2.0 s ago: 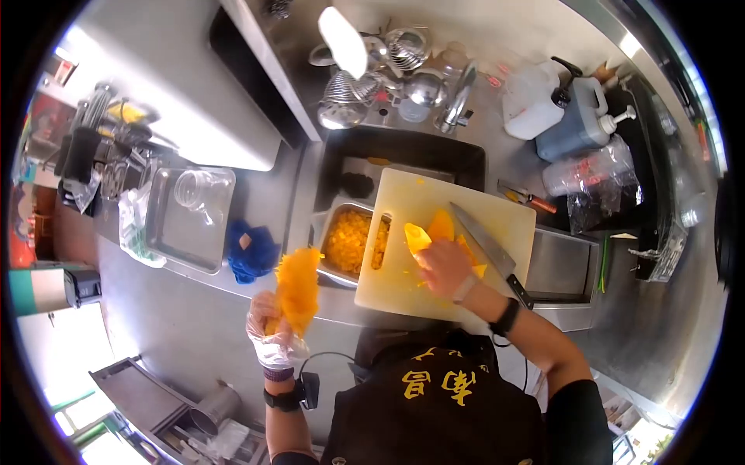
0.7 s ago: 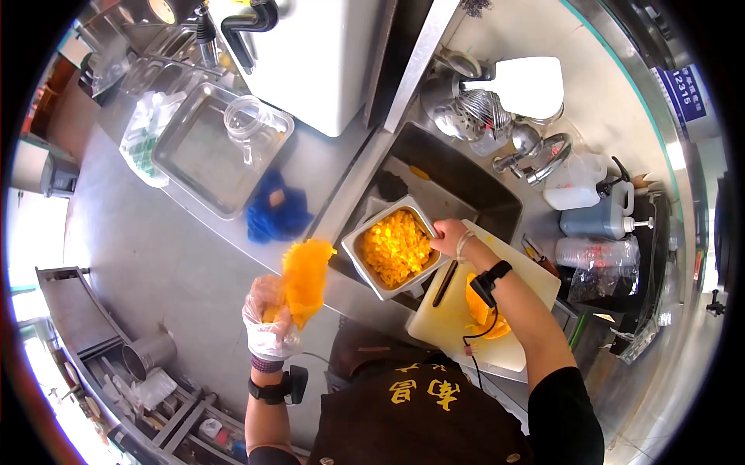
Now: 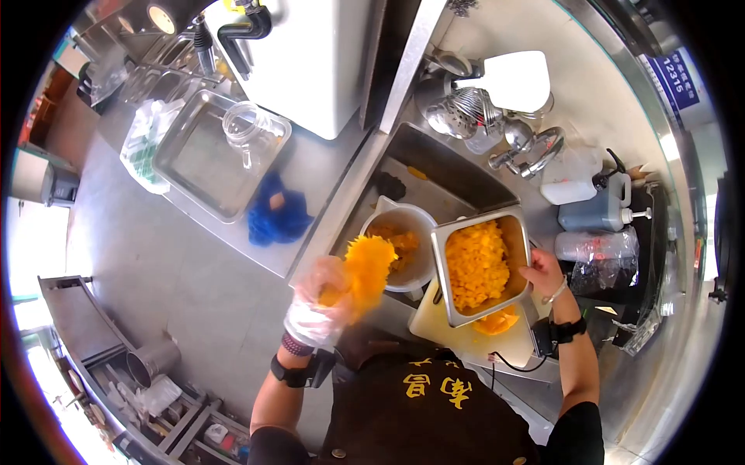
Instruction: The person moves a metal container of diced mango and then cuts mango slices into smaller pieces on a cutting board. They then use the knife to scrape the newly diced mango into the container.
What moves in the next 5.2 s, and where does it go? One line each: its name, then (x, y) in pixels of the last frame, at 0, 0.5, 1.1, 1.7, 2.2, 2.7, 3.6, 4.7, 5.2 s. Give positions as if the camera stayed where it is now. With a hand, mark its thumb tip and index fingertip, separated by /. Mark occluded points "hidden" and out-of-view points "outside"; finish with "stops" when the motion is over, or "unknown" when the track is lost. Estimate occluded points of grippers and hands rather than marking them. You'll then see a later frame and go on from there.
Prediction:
large kitchen knife: (539, 288) (539, 288) (539, 288) (532, 294) (541, 305) (553, 332) (556, 325) (551, 316) (546, 326)
metal container of diced mango: (481, 265) (464, 275) (403, 247) stops
pale plastic cutting board: (482, 309) (482, 309) (482, 309) (482, 309) (482, 309) (512, 303) (504, 303) (486, 289) (486, 289)
fleshy mango pit: (365, 272) (391, 249) hidden hidden hidden hidden hidden hidden hidden
large mango slice: (501, 262) (501, 262) (501, 262) (501, 262) (524, 308) (523, 307) (523, 307) (487, 298) (507, 266)
left hand: (346, 295)/(338, 286) (362, 259)/(351, 241) (344, 279)/(338, 268) (486, 307)/(495, 285) (491, 301)/(510, 278) (468, 290)/(462, 274) (453, 298)/(449, 289) (487, 295)/(492, 285) (512, 267)/(515, 258)
right hand: (520, 267)/(521, 266) (504, 280)/(507, 280) (443, 240)/(448, 235) (534, 319)/(539, 303) (530, 335)/(541, 315) (535, 342)/(539, 342) (537, 334)/(539, 339) (526, 344)/(529, 347) (521, 353)/(523, 355)

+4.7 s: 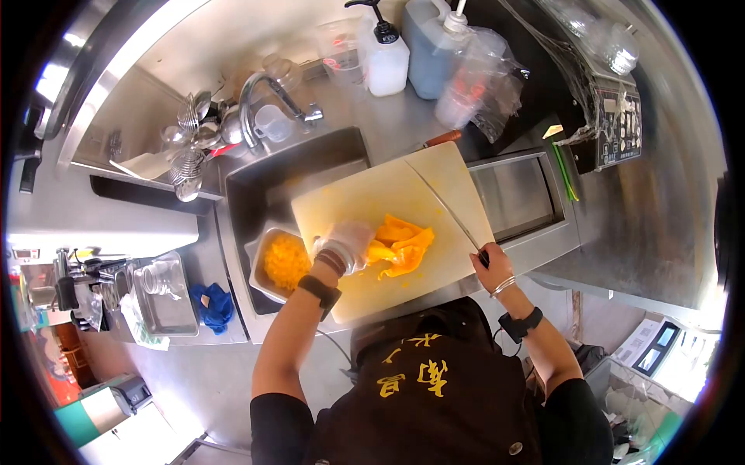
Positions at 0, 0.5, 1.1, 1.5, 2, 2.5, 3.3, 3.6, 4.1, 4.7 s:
large kitchen knife: (452, 214) (460, 225) (452, 223) (464, 223) (456, 225) (447, 223) (447, 217) stops
large mango slice: (372, 250) (362, 208) stops
left hand: (362, 251)/(365, 235) (352, 212)/(350, 200) (413, 264)/(416, 222) (410, 262)/(406, 228) (388, 269)/(378, 246) (370, 250)/(359, 242) (407, 246)/(402, 226) (411, 254)/(406, 244) (371, 249)/(371, 240) (351, 197)/(341, 175)
right hand: (473, 252)/(483, 251) (477, 264)/(486, 262) (477, 259)/(486, 256) (488, 258)/(497, 255) (482, 258)/(491, 254) (476, 256)/(484, 252) stops

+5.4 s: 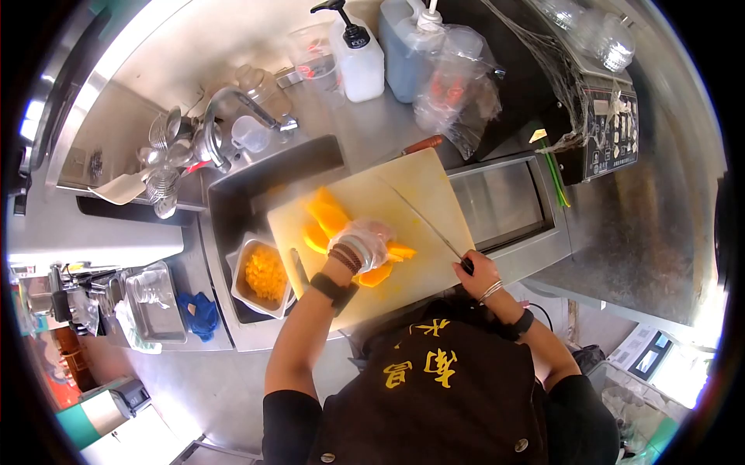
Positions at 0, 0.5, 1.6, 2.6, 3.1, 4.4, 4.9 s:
large kitchen knife: (428, 224) (428, 234) (418, 240) (411, 247) (401, 239) (405, 248) (405, 248)
bunch of small mango slices: (385, 256) (393, 247) (407, 247) (400, 247) stops
left hand: (376, 250)/(379, 242) (385, 243)/(391, 225) (396, 241)/(394, 224) (395, 241)/(390, 224) (393, 240)/(385, 220) (394, 240)/(382, 219) unknown
right hand: (455, 262)/(466, 259) (454, 272)/(461, 264) (444, 274)/(448, 268) (434, 278)/(442, 275) (420, 272)/(429, 270) (424, 281)/(431, 280) (421, 283)/(430, 280)

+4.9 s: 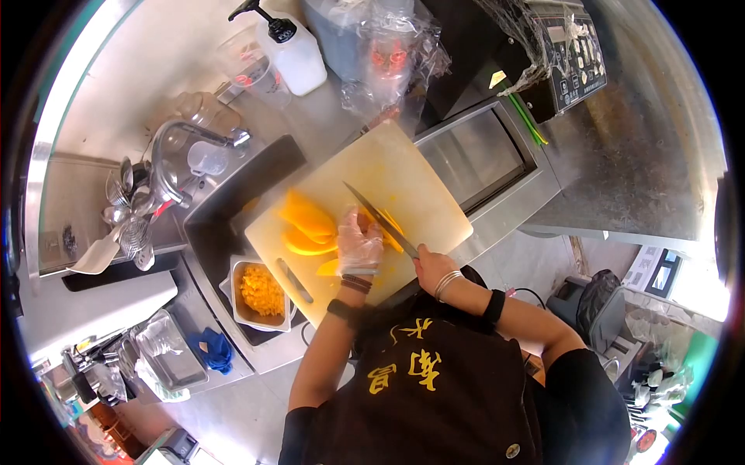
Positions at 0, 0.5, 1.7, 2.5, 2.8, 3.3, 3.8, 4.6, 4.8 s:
large kitchen knife: (389, 228) (376, 219) (385, 224) (391, 228) (386, 239) (375, 230) (380, 240) stops
right hand: (415, 259)/(424, 254) (402, 251)/(409, 245) (407, 260)/(415, 257) (415, 264)/(423, 261) (410, 271)/(419, 267) (399, 261)/(407, 258) (411, 276)/(416, 269) (394, 265)/(404, 261) (401, 270)/(411, 266)

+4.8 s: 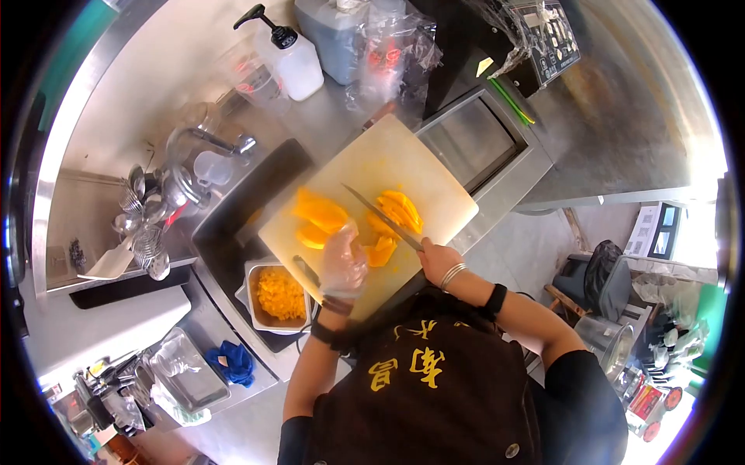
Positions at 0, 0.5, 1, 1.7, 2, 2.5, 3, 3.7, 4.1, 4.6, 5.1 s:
large kitchen knife: (391, 224) (400, 224) (401, 224) (401, 220) (405, 217) (404, 219) (413, 219) (418, 220) (403, 222) (398, 225) (398, 227)
left hand: (359, 242)/(352, 227) (380, 263)/(362, 242) (386, 246)/(382, 222) (383, 222)/(371, 212) (390, 233)/(383, 219) (392, 239)/(381, 227) (405, 244)/(395, 223) (388, 218)/(381, 211) (387, 229)/(381, 226) (392, 237)/(376, 217) (379, 223)/(372, 218)
right hand: (417, 252)/(426, 247) (430, 249)/(437, 245) (429, 249)/(437, 245) (429, 249)/(437, 247) (433, 248)/(442, 244) (432, 249)/(441, 246) (438, 249)/(445, 246) (442, 252)/(449, 249) (430, 253)/(440, 250) stops

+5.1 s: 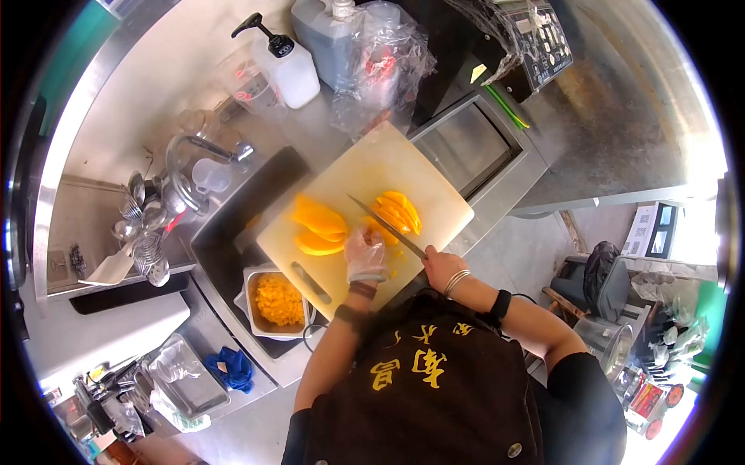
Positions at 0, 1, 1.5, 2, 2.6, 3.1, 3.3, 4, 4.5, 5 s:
left hand: (376, 229)/(369, 224) (389, 239)/(375, 225) (393, 245)/(377, 231) (400, 248)/(369, 220) (401, 244)/(368, 220) (400, 246)/(378, 226) (394, 249)/(381, 232) (389, 247)/(379, 234) stops
right hand: (424, 259)/(432, 255) (424, 258)/(433, 253) (414, 251)/(420, 247) (423, 257)/(426, 249) (427, 253)/(427, 248) (418, 246)/(424, 241) (425, 253)/(433, 248) (416, 254)/(422, 248) (425, 258)/(432, 252) (415, 251)/(420, 246)

